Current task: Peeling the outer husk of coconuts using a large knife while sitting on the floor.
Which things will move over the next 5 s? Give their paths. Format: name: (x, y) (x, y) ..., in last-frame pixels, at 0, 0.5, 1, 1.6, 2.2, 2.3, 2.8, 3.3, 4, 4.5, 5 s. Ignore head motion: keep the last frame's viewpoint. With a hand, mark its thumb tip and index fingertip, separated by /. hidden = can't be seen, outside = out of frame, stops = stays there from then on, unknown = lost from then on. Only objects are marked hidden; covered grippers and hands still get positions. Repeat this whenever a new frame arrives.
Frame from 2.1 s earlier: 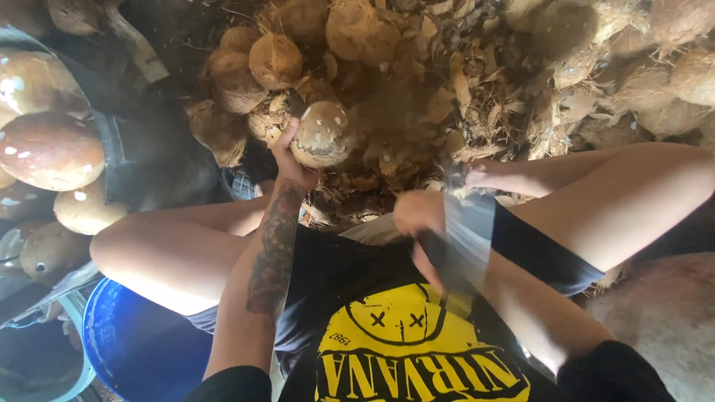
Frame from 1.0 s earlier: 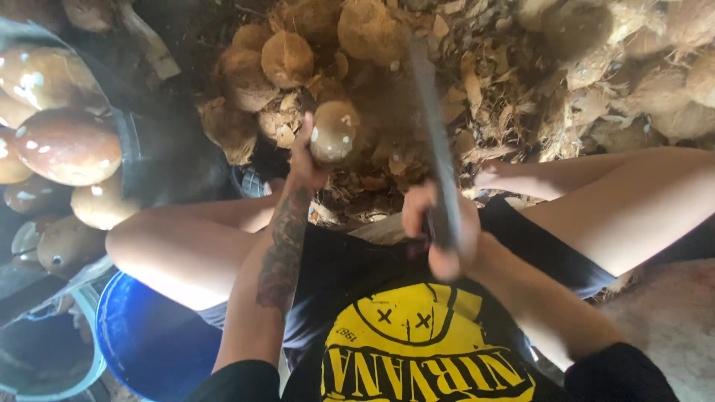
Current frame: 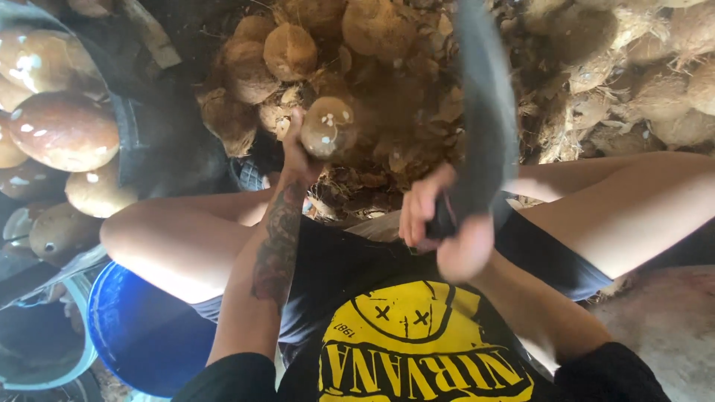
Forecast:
round tan coconut with white spots: (328, 127) (332, 138) (336, 138) (325, 134) (340, 136) (337, 143) (328, 128) (323, 134) (328, 129) (323, 124) (332, 123)
large curved knife: (483, 123) (387, 161) (385, 160) (377, 169) (479, 123) (568, 216) (407, 135) (403, 159) (373, 161) (518, 152) (425, 121)
left hand: (290, 108)/(321, 103) (284, 109)/(320, 108) (297, 110)/(333, 110) (288, 113)/(324, 109) (305, 107)/(331, 108) (308, 113)/(337, 116) (284, 107)/(312, 99) (275, 110)/(306, 99) (283, 112)/(315, 103) (284, 112)/(313, 99) (294, 103)/(310, 96)
right hand: (481, 196)/(423, 217) (385, 180)/(388, 188) (380, 181)/(393, 195) (377, 189)/(388, 200) (485, 191)/(434, 212) (456, 257)/(442, 243) (425, 182)/(413, 224) (416, 168)/(419, 214) (381, 193)/(384, 206) (486, 246)/(423, 241) (427, 178)/(415, 226)

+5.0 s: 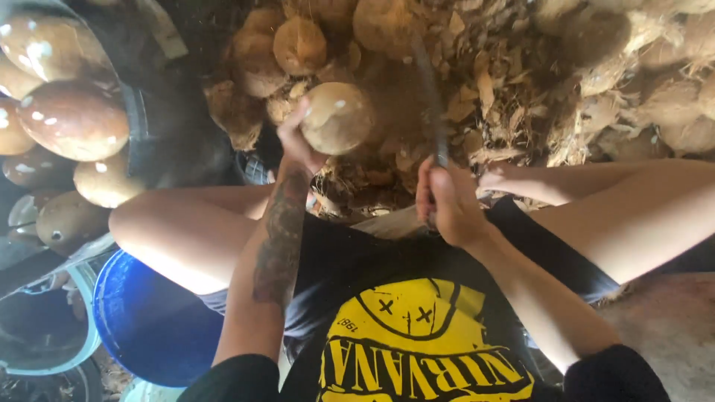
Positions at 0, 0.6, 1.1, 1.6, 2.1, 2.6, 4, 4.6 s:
round tan coconut with white spots: (337, 117) (333, 111) (332, 119) (347, 128) (330, 114) (336, 125) (337, 134) (346, 131)
large curved knife: (433, 117) (410, 122) (403, 154) (398, 158) (412, 139) (397, 151) (378, 158) (431, 134)
left hand: (298, 97)/(315, 88) (294, 94)/(324, 82) (289, 102)/(319, 85) (323, 107)/(331, 100) (287, 103)/(310, 87) (294, 105)/(324, 90) (311, 110)/(330, 108) (330, 111)/(341, 108)
right hand: (435, 176)/(421, 224) (424, 178)/(414, 215) (416, 170)/(420, 209) (406, 174)/(400, 197) (453, 151)/(409, 199) (405, 171)/(408, 206) (400, 197)/(405, 194) (436, 212)/(422, 221)

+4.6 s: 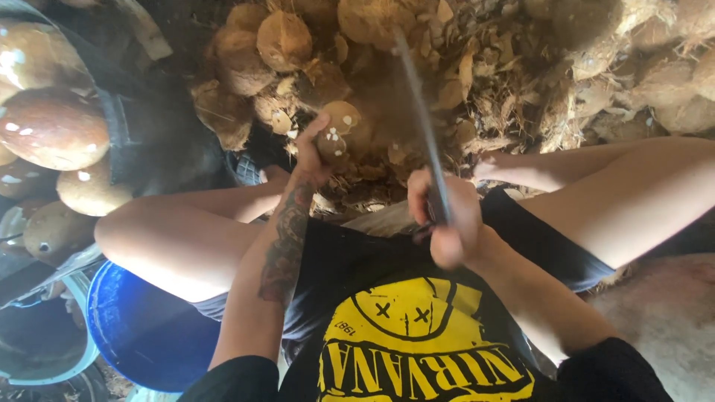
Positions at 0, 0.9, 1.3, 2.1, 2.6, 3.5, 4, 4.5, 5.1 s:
round tan coconut with white spots: (342, 131) (346, 123) (333, 121) (341, 130) (342, 132) (332, 125) (320, 121) (325, 124) (334, 131)
large curved knife: (426, 134) (394, 148) (395, 130) (402, 119) (384, 154) (378, 147) (420, 119) (399, 140) (379, 152)
left hand: (326, 111)/(338, 108) (342, 119)/(333, 93) (306, 109)/(322, 88) (326, 111)/(334, 99) (317, 115)/(343, 105) (293, 109)/(321, 101) (273, 111)/(306, 94) (278, 106)/(313, 92) (294, 108)/(320, 104)
right hand: (431, 212)/(417, 221) (398, 167)/(394, 185) (424, 133)/(394, 187) (428, 177)/(416, 213) (387, 172)/(394, 199) (378, 168)/(387, 181) (465, 106)/(423, 163) (401, 154)/(399, 192) (379, 169)/(377, 177)

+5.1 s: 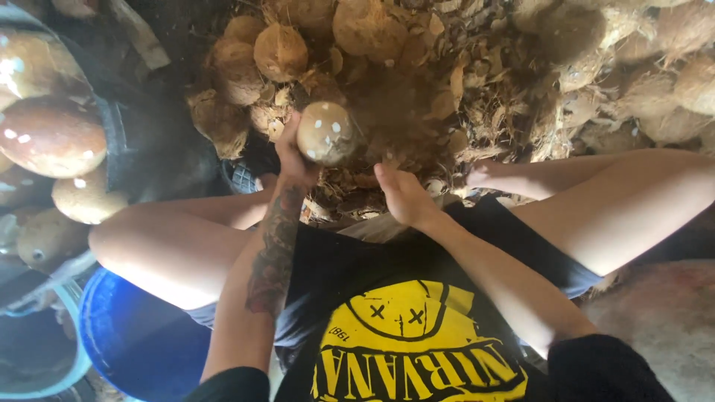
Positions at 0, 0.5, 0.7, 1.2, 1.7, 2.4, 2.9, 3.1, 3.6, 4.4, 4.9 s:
round tan coconut with white spots: (327, 133) (319, 128) (315, 129) (323, 124) stops
large curved knife: (372, 154) (463, 167) (367, 147) (420, 191) (455, 160) (392, 138) (388, 156) (364, 142) (381, 126) (374, 127) (372, 134)
left hand: (287, 111)/(314, 106) (284, 107)/(313, 104) (275, 108)/(306, 101) (286, 103)/(315, 98) (277, 100)/(311, 91) (272, 109)/(299, 92) (290, 89)/(311, 96) (280, 100)/(310, 91) (282, 103)/(309, 87) (291, 112)/(309, 81) (298, 112)/(309, 83)
right hand: (372, 170)/(371, 179) (422, 247)/(409, 220) (374, 170)/(383, 180) (398, 242)/(392, 208) (437, 260)/(420, 223) (432, 118)/(394, 179) (381, 201)/(393, 204) (374, 164)/(379, 177) (418, 121)/(386, 177) (403, 136)/(379, 184) (378, 167)/(385, 190)

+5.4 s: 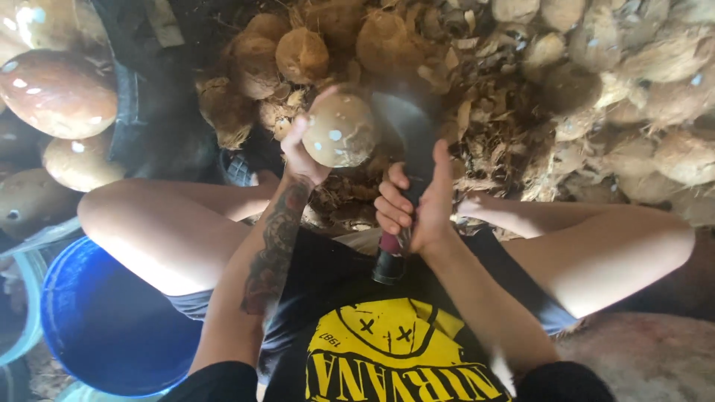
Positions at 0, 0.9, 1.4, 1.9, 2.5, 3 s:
round tan coconut with white spots: (340, 128) (333, 143) (339, 154) (331, 140) (334, 141) (328, 130)
large curved knife: (411, 145) (431, 136) (391, 170) (568, 258) (394, 159) (370, 167)
left hand: (298, 114)/(333, 85) (309, 121)/(331, 114) (317, 126)/(333, 129) (301, 113)/(330, 112) (298, 112)/(326, 107) (294, 112)/(316, 102)
right hand: (445, 141)/(412, 190) (452, 170)/(422, 208) (399, 178)/(403, 225) (472, 283)/(456, 264) (412, 161)/(392, 205) (384, 217)/(383, 208)

